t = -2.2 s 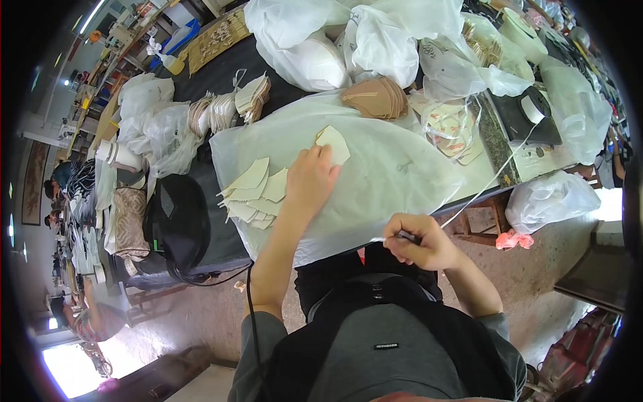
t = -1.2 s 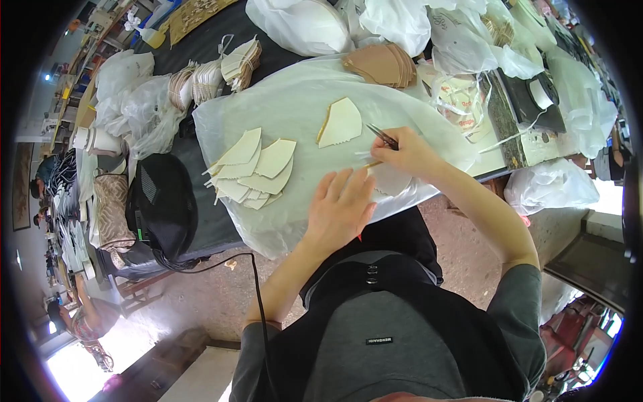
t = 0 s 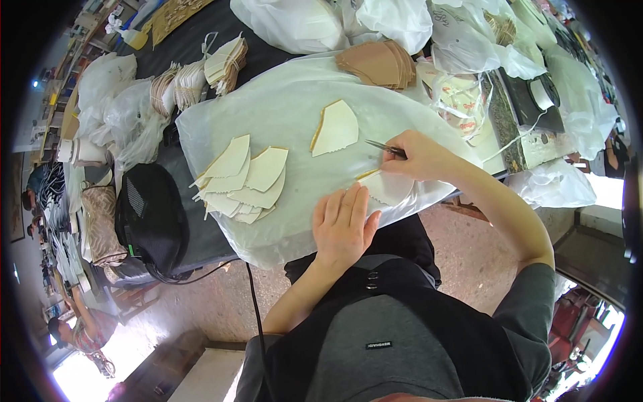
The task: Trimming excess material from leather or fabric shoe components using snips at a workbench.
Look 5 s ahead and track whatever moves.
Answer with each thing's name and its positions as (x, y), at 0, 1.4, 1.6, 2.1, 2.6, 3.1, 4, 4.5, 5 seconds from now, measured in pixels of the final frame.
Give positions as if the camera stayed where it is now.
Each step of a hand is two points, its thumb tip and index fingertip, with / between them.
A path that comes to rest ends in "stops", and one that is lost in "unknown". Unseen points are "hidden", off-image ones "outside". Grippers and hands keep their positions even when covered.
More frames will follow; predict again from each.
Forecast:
black thread snips: (388, 149) (398, 151) (403, 149) (403, 143) (413, 177) (424, 171) (416, 172) (427, 179) (470, 175)
cream leather shoe piece: (384, 186) (396, 182) (399, 181) (400, 179) (392, 187) (394, 191) (393, 190) (229, 157) (225, 172)
thin white tape strip: (374, 174) (394, 166) (396, 164) (395, 161) (402, 168) (401, 159) (400, 169) (415, 176) (450, 172)
left hand: (376, 211)/(364, 188) (397, 200)/(392, 169) (397, 199)/(393, 169) (393, 195)/(395, 167) (390, 206)/(389, 180) (394, 210)/(388, 180) (396, 209)/(388, 180) (250, 187)/(236, 173) (340, 141)/(336, 126)
right hand: (389, 167)/(395, 169) (403, 161)/(409, 164) (404, 159)/(410, 162) (399, 152)/(405, 141) (412, 181)/(424, 177) (412, 168)/(422, 166) (404, 172)/(419, 168) (420, 181)/(421, 173) (453, 182)/(450, 167)

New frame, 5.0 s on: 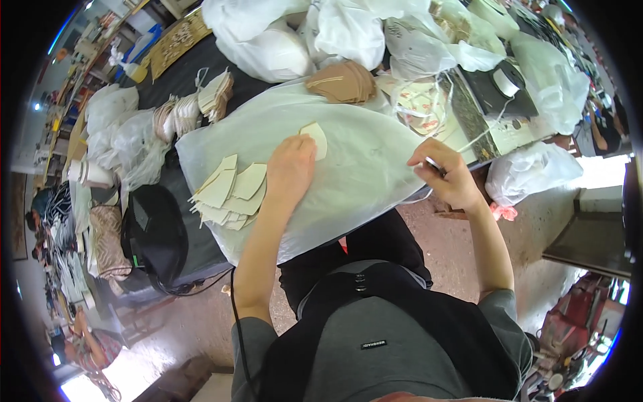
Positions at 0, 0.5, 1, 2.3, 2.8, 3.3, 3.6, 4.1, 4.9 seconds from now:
black thread snips: (434, 167) (488, 145) (382, 230) (376, 157) (345, 162) (454, 135) (476, 162) (419, 201) (336, 160)
cream leather shoe piece: (313, 142) (320, 173) (320, 173) (347, 179) (348, 190) (352, 182) (354, 178) (354, 178) (348, 189)
thin white tape strip: (414, 167) (469, 141) (393, 210) (461, 180) (459, 170) (426, 148) (443, 179) (378, 222) (326, 184)
left hand: (316, 154)/(312, 142) (304, 217)/(303, 209) (351, 229)/(348, 219) (354, 222)/(353, 197) (322, 194)/(325, 196) (363, 181)/(363, 177) (357, 190)/(348, 193) (369, 235)/(359, 238) (365, 225)/(364, 201)
right hand: (419, 176)/(413, 163) (475, 138)/(470, 134) (397, 220)/(393, 217) (359, 175)/(359, 175) (334, 188)/(337, 185) (430, 145)/(427, 149) (446, 172)/(447, 175) (404, 195)/(397, 181) (335, 176)/(341, 179)

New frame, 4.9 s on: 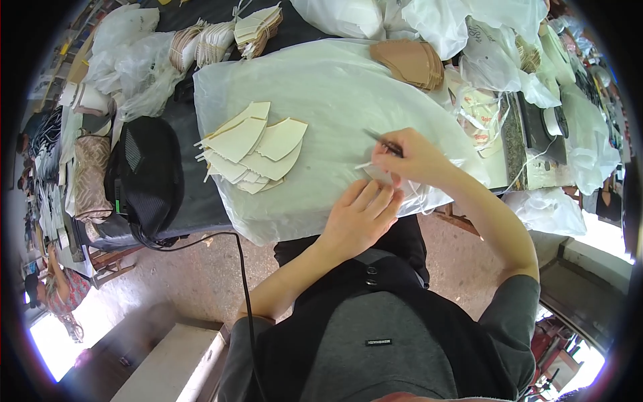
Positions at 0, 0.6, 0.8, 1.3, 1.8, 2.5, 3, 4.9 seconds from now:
black thread snips: (385, 143) (385, 151) (386, 152) (399, 147) (396, 151) (415, 152) (425, 154) (441, 128)
cream leather shoe piece: (382, 175) (381, 185) (388, 187) (391, 183) (395, 185) (399, 183) (398, 183) (405, 178)
thin white tape strip: (366, 165) (371, 168) (372, 170) (383, 166) (384, 167) (402, 163) (402, 167) (419, 154)
left hand: (392, 219)/(400, 195) (372, 199)/(368, 185) (374, 200)/(370, 185) (379, 195)/(374, 169) (396, 196)/(391, 170) (396, 198)/(391, 169) (387, 203)/(384, 175) (396, 193)/(406, 166)
right hand: (379, 160)/(384, 165) (379, 164)/(385, 170) (385, 161)/(391, 166) (401, 162)/(409, 169) (400, 166)/(410, 169) (416, 166)/(422, 169) (419, 170)/(421, 171) (429, 146)/(437, 134)

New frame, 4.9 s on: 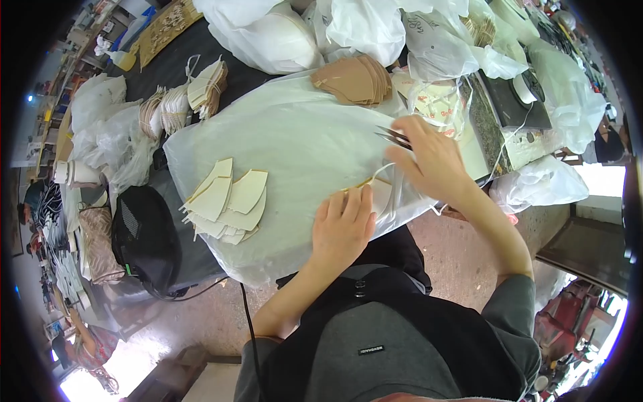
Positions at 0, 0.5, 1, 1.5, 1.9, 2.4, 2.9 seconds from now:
black thread snips: (396, 138) (393, 183) (394, 186) (397, 192) (390, 190) (398, 173) (407, 169)
cream leather shoe piece: (376, 195) (369, 197) (370, 200) (370, 204) (369, 207) (362, 205) (215, 179)
thin white tape strip: (380, 170) (381, 168) (383, 171) (383, 174) (384, 175) (387, 166) (390, 157)
left hand: (368, 213)/(370, 185) (368, 215)/(366, 190) (367, 219)/(364, 194) (363, 223)/(364, 199) (363, 225)/(364, 200) (348, 224)/(346, 198) (218, 192)/(204, 175)
right hand: (387, 161)/(394, 145) (387, 188)/(400, 180) (390, 190)/(402, 183) (394, 196)/(406, 191) (386, 195)/(397, 189) (383, 178)/(396, 153) (394, 166)/(388, 155)

